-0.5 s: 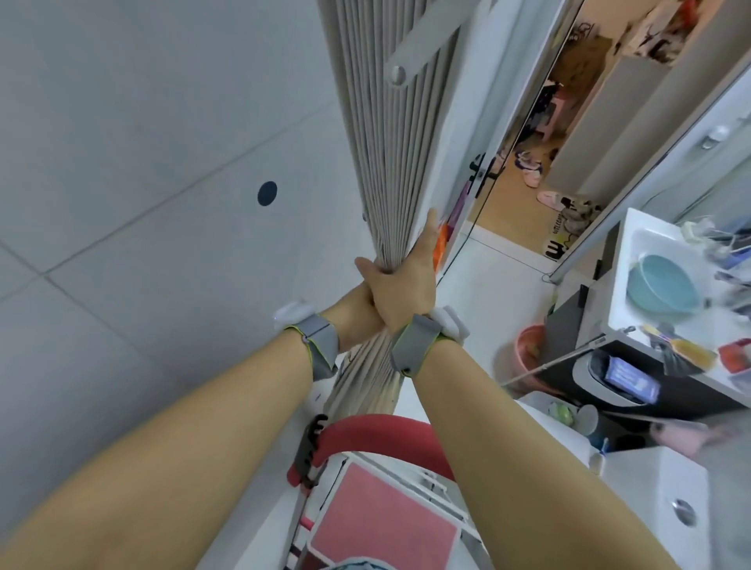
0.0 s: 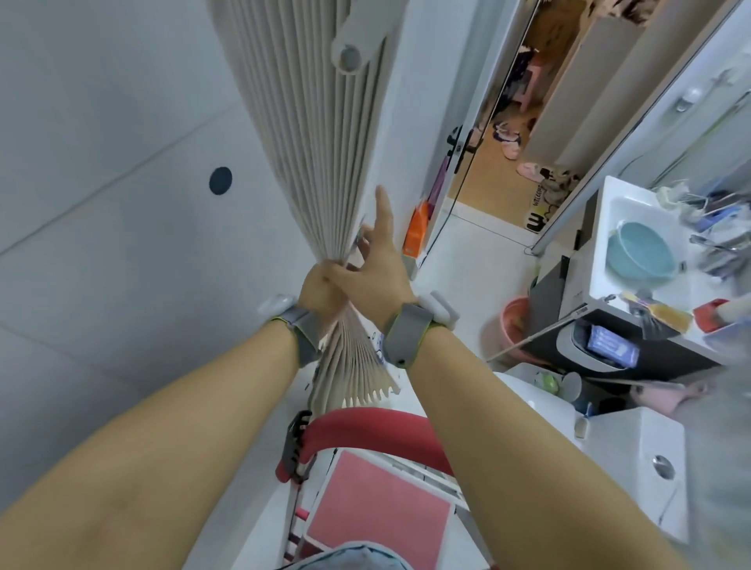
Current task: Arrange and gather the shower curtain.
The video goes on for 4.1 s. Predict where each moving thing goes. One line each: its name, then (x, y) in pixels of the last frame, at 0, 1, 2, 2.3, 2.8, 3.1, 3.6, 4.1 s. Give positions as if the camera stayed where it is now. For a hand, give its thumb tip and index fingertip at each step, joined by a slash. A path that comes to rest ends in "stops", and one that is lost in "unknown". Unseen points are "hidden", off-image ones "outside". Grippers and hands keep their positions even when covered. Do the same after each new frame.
beige pleated shower curtain: (329, 176) (341, 185) (269, 196) (284, 188) (286, 179) (297, 171) (287, 113) outside
left hand: (360, 263)/(358, 251) (359, 271)/(348, 271) (294, 288)/(283, 293) (317, 286)/(273, 263) (332, 282)/(324, 310) (343, 282)/(342, 302) (362, 188)/(344, 236) outside/(339, 38)
right hand: (328, 262)/(381, 189) (352, 296)/(357, 288) (297, 314)/(301, 288) (313, 308)/(317, 296) (328, 310)/(328, 290) (339, 294)/(348, 243) (341, 214)/(391, 121) outside

